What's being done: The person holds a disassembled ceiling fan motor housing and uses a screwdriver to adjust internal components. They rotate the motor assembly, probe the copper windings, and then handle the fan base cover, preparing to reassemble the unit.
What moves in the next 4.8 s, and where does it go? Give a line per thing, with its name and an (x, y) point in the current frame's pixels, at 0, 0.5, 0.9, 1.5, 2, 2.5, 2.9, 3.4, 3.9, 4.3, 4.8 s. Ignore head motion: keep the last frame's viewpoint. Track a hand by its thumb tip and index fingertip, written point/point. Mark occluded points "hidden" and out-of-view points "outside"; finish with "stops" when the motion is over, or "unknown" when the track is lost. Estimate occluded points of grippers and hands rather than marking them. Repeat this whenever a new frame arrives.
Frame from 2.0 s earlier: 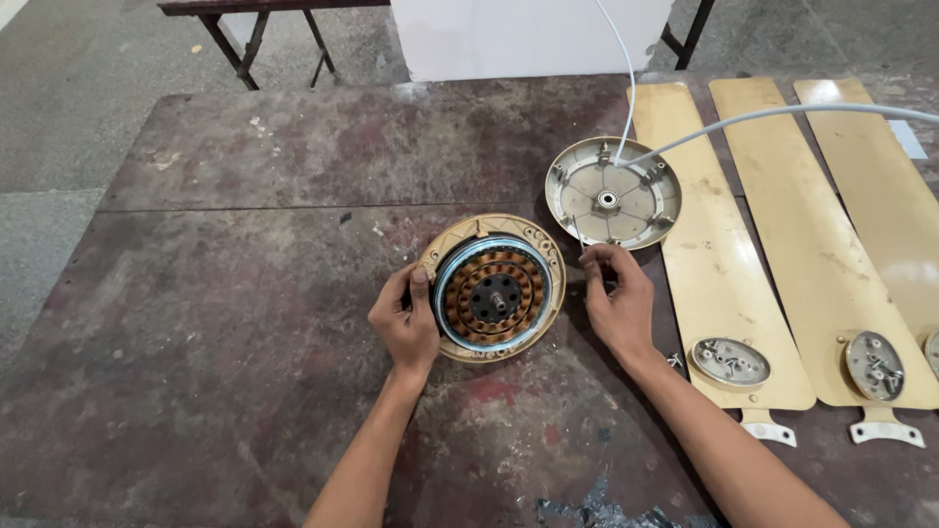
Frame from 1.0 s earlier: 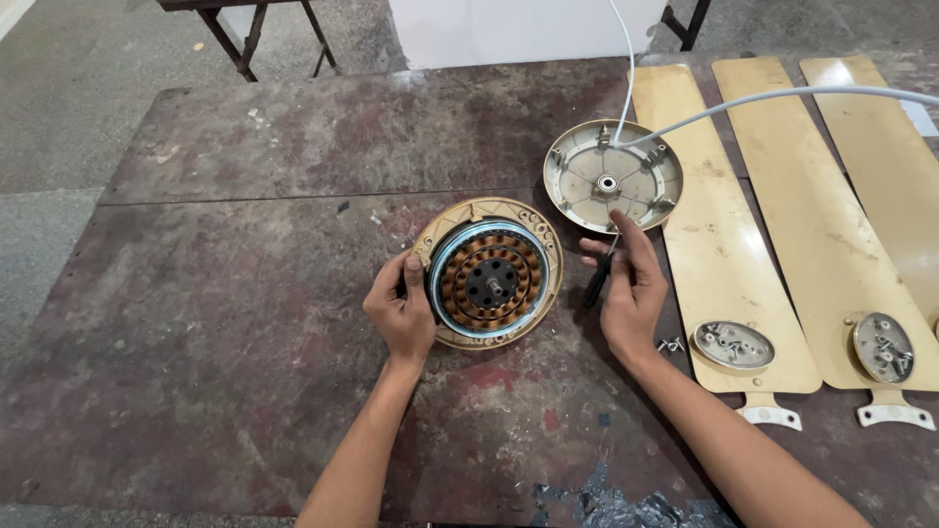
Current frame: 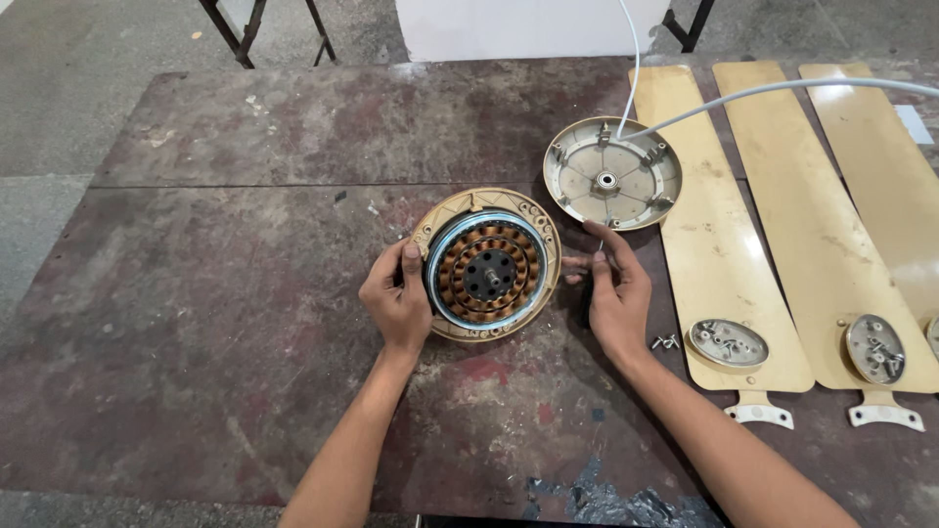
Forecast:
black-handled screwdriver: (597, 267) (596, 262) (599, 260) (609, 249) (600, 296) (559, 316) (543, 335) (551, 310) (525, 335) (543, 306) (522, 338)
right hand: (600, 252)/(591, 226) (608, 254)/(600, 219) (616, 255)/(614, 214) (582, 272)/(650, 207) (587, 291)/(569, 284) (544, 323)/(542, 315) (526, 327)/(520, 323) (527, 305)/(535, 303) (502, 340)/(512, 338) (521, 301)/(522, 297) (497, 339)/(505, 332)

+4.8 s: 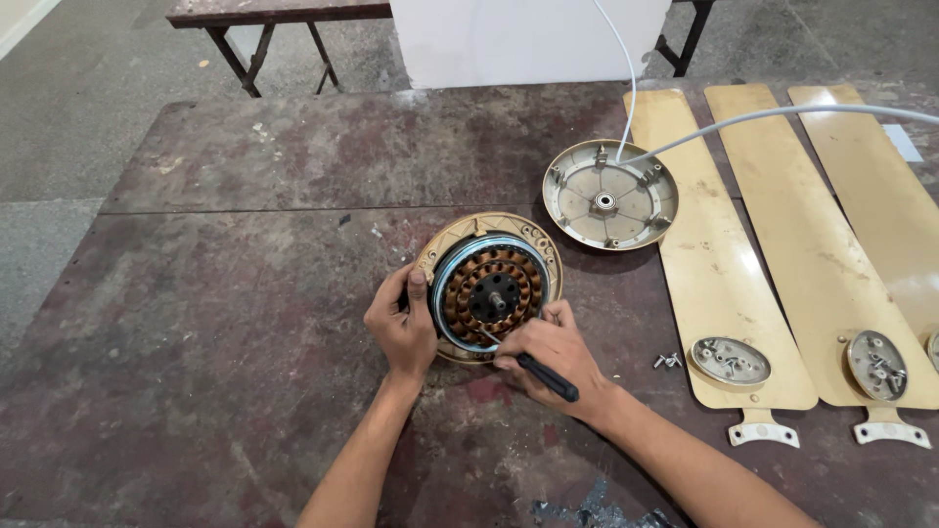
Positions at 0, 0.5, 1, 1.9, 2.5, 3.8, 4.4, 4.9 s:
black-handled screwdriver: (525, 361) (547, 336) (540, 333) (534, 343) (531, 345) (614, 286) (616, 274) (617, 274)
right hand: (500, 362)/(507, 355) (525, 325)/(528, 328) (517, 319)/(514, 311) (520, 328)/(514, 324) (513, 334)/(510, 327) (595, 276)/(577, 278) (605, 263)/(581, 275) (601, 265)/(585, 269)

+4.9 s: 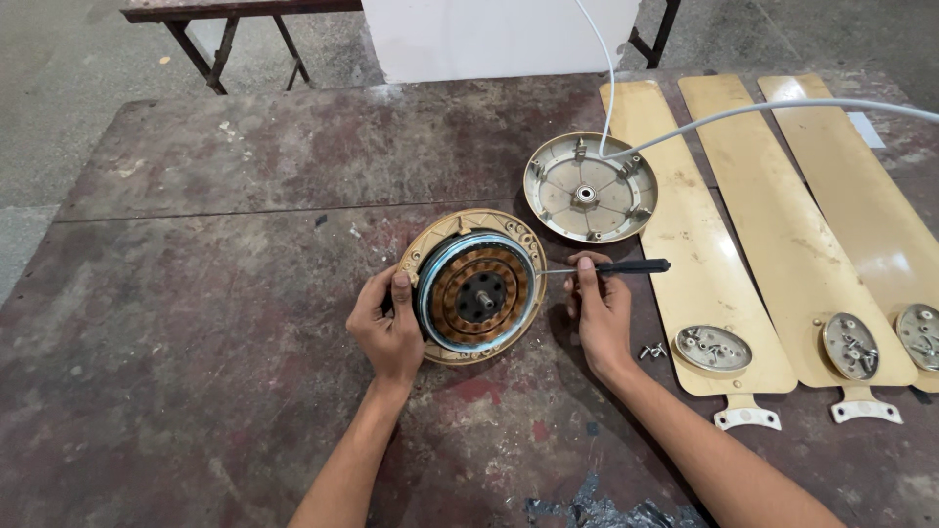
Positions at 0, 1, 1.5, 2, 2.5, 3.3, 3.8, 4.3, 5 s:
black-handled screwdriver: (602, 268) (577, 335) (536, 358) (519, 349) (542, 346) (549, 336) (514, 357) (529, 366) (528, 356)
right hand: (585, 260)/(569, 264) (574, 325)/(559, 330) (524, 349)/(527, 349) (506, 346)/(519, 331) (515, 329)/(538, 337) (545, 326)/(539, 331) (504, 354)/(506, 355) (514, 351)/(519, 355) (514, 341)/(516, 347)

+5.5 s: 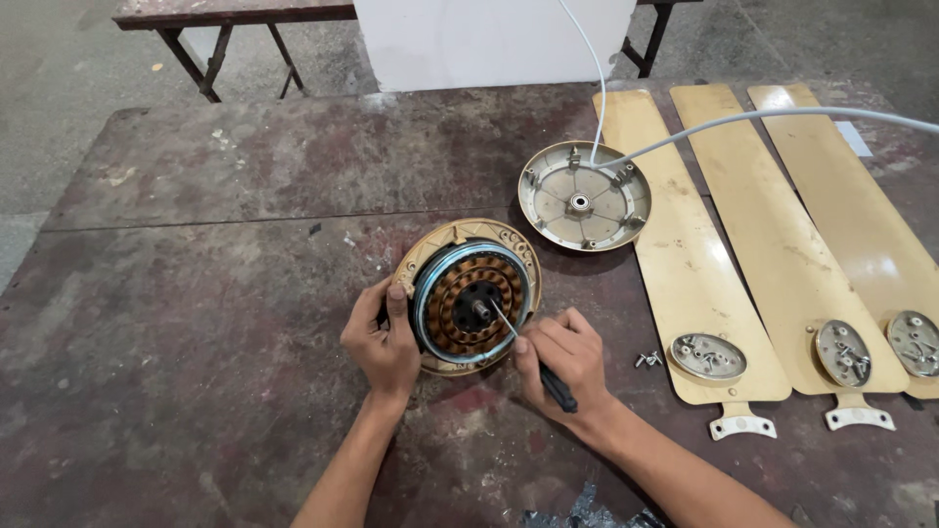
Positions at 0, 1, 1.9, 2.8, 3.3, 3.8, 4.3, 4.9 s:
black-handled screwdriver: (531, 355) (534, 348) (543, 359) (529, 343) (523, 342) (604, 330) (608, 325) (590, 319)
right hand: (520, 336)/(524, 347) (515, 320)/(525, 351) (515, 331)/(526, 362) (504, 321)/(511, 338) (501, 328)/(501, 334) (596, 303)/(592, 349) (602, 304)/(593, 338) (566, 346)/(570, 317)

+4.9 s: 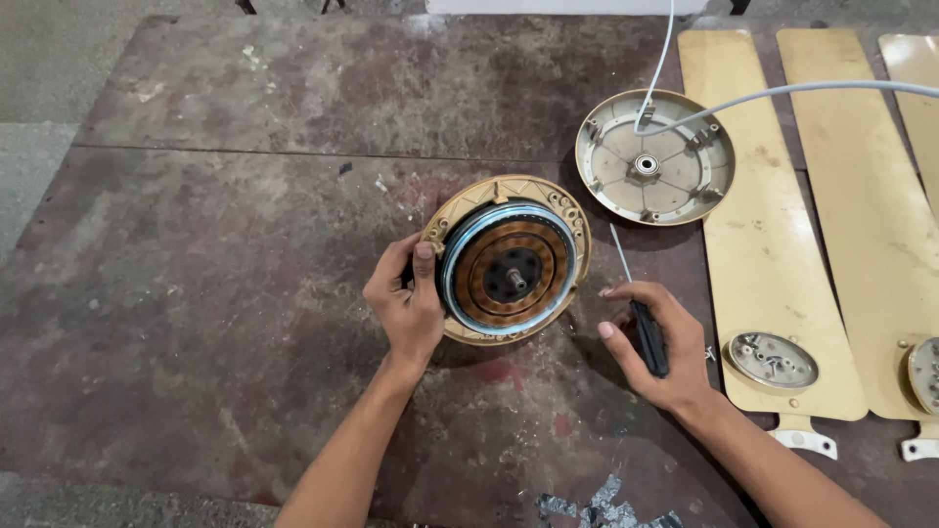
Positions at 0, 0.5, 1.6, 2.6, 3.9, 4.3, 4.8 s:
black-handled screwdriver: (637, 301) (618, 319) (624, 316) (637, 351) (647, 329) (652, 329) (632, 329)
right hand: (606, 326)/(615, 296) (612, 333)/(625, 304) (623, 326)/(620, 302) (626, 330)/(613, 329) (642, 310)/(631, 324) (647, 312)/(635, 324) (636, 350)/(618, 327)

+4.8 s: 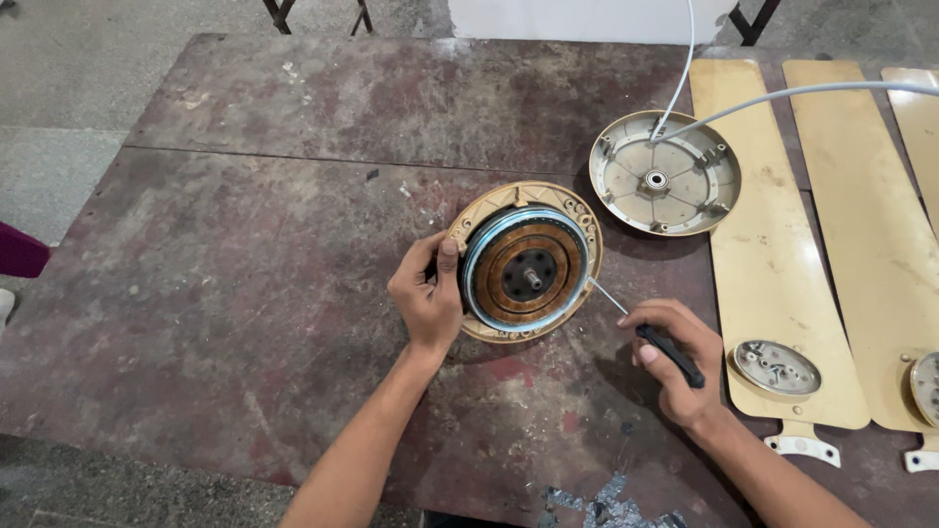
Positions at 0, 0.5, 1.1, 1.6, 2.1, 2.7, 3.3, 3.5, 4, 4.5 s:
black-handled screwdriver: (643, 329) (598, 336) (587, 342) (583, 317) (579, 360) (653, 294) (643, 283) (626, 295) (630, 292) (623, 302)
right hand: (646, 348)/(629, 327) (600, 356)/(592, 331) (587, 338)/(564, 324) (582, 322)/(561, 304) (566, 344)/(550, 324) (659, 306)/(638, 301) (628, 310)/(626, 288) (620, 312)/(617, 289) (627, 309)/(624, 285) (618, 314)/(616, 293)

